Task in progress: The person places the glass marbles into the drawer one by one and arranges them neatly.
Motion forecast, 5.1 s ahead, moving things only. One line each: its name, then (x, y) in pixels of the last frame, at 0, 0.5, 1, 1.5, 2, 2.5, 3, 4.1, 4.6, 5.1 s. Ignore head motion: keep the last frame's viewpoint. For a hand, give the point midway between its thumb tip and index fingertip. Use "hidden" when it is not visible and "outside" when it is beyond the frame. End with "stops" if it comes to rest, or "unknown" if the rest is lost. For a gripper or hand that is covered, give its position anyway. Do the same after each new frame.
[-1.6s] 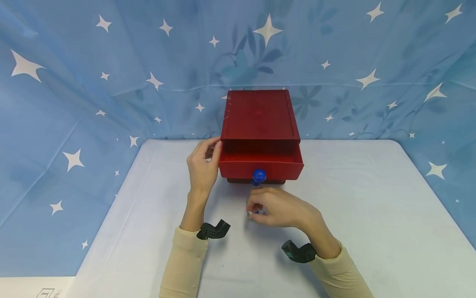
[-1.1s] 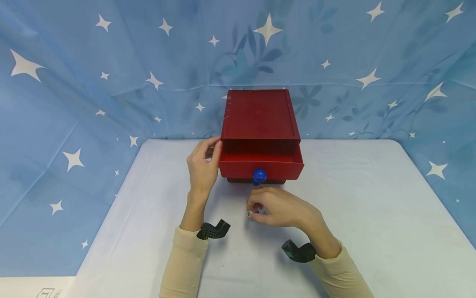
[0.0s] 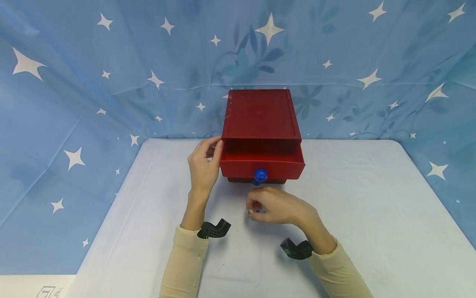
reddish-brown glass marble: (251, 212) (251, 210) (251, 208) (251, 206) (255, 201) (262, 192) (269, 186) (292, 154) hidden hidden
right hand: (256, 217) (257, 214) (257, 212) (256, 210) (260, 208) (266, 198) (273, 191) (296, 156) stops

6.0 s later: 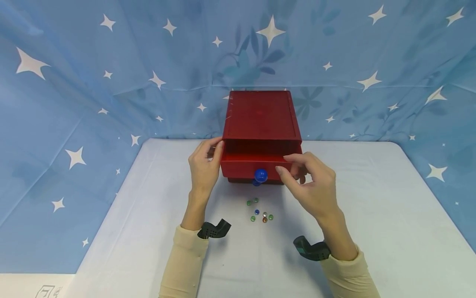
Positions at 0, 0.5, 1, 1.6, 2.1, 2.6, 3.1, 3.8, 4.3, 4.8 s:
right hand: (286, 166) (270, 181) (257, 192) (250, 199) (244, 208) (244, 207) (248, 205) (250, 207) stops

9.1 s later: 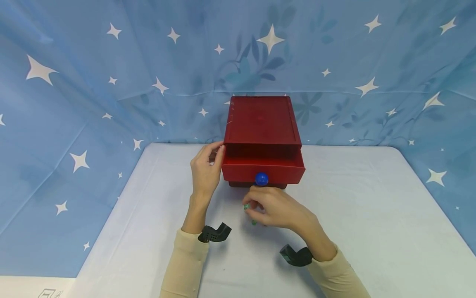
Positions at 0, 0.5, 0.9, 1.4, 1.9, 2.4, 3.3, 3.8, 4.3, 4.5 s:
green glass marble: (247, 207) (247, 207) (249, 207) (251, 202) (256, 194) (270, 175) (290, 159) (294, 157) hidden hidden
right hand: (250, 212) (250, 213) (251, 212) (255, 208) (259, 199) (273, 179) (294, 161) (298, 158) stops

